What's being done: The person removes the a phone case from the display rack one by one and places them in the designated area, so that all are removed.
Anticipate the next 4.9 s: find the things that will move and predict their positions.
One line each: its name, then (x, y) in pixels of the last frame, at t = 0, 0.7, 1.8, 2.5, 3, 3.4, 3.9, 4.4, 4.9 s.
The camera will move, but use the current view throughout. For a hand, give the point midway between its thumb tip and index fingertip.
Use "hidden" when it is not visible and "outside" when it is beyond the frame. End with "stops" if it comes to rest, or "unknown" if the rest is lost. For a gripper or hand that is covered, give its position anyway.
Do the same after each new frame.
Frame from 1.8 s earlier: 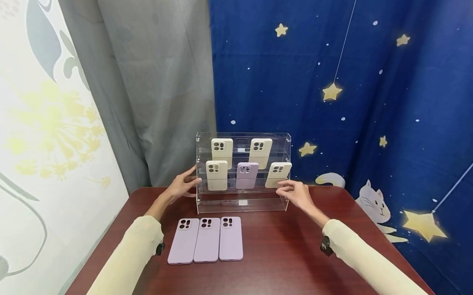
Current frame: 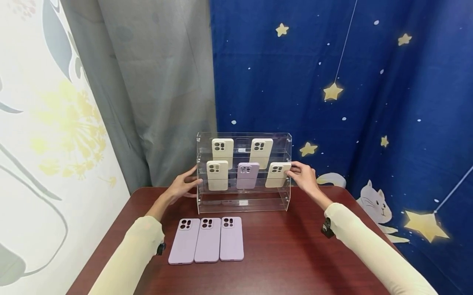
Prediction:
cream phone case: (278, 175) (275, 170) (276, 168) (275, 181) (271, 193) (267, 202) (262, 215) (257, 225) (255, 232)
right hand: (283, 168) (280, 164) (282, 162) (281, 166) (277, 177) (273, 186) (266, 198) (260, 207) (257, 214)

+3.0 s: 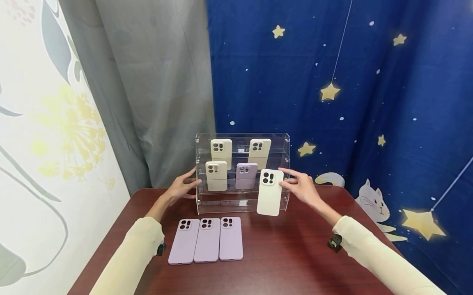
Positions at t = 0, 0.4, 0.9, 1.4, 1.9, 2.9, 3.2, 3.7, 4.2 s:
cream phone case: (270, 193) (266, 202) (260, 214) (255, 225) (254, 231) (253, 236) stops
right hand: (275, 176) (271, 185) (264, 198) (259, 207) (256, 214) (255, 220) (256, 217) (258, 209) (259, 199)

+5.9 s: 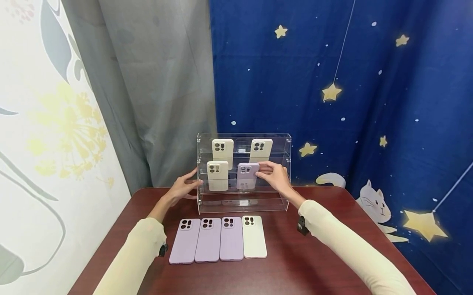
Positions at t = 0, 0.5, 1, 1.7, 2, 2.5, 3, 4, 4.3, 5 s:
lavender phone case: (248, 176) (247, 176) (248, 175) (254, 167) (254, 166) (256, 170) (262, 180) (273, 196) (275, 202) (275, 216)
right hand: (253, 169) (253, 168) (254, 166) (261, 159) (262, 156) (263, 155) (267, 159) (278, 176) (279, 183) (280, 197)

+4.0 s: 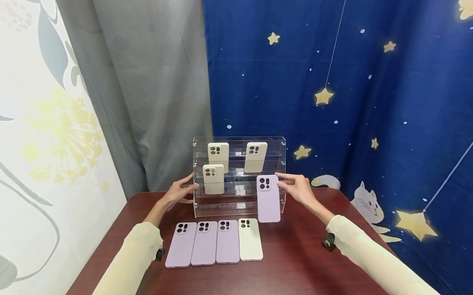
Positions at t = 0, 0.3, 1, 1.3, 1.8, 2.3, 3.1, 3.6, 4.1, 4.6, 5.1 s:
lavender phone case: (268, 198) (270, 204) (271, 217) (272, 221) (272, 228) (272, 232) (272, 236) stops
right hand: (273, 178) (274, 185) (275, 199) (276, 202) (276, 209) (274, 214) (272, 219) (272, 219) (270, 215) (264, 207) (259, 201)

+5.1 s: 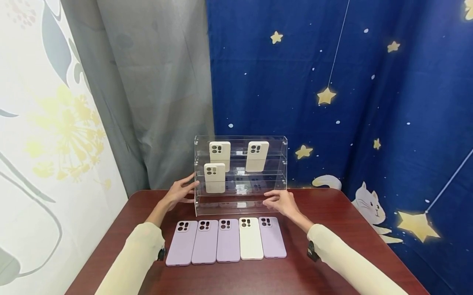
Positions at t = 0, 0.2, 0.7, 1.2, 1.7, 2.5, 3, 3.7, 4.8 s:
cream phone case: (215, 178) (215, 178) (215, 178) (215, 178) (215, 178) (215, 178) (215, 177) (226, 173) (245, 167)
right hand: (260, 200) (256, 198) (249, 192) (239, 184) (229, 178) (218, 168) (217, 168) (229, 163) (250, 158)

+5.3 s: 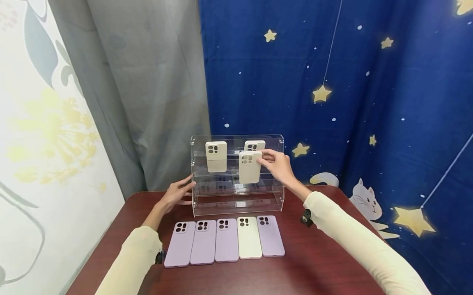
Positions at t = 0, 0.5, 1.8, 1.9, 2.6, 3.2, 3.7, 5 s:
cream phone case: (250, 167) (259, 176) (284, 202) (285, 204) (291, 220) (292, 230) (291, 232) (291, 234)
right hand: (254, 156) (263, 159) (288, 185) (289, 186) (294, 203) (291, 214) (290, 216) (287, 196)

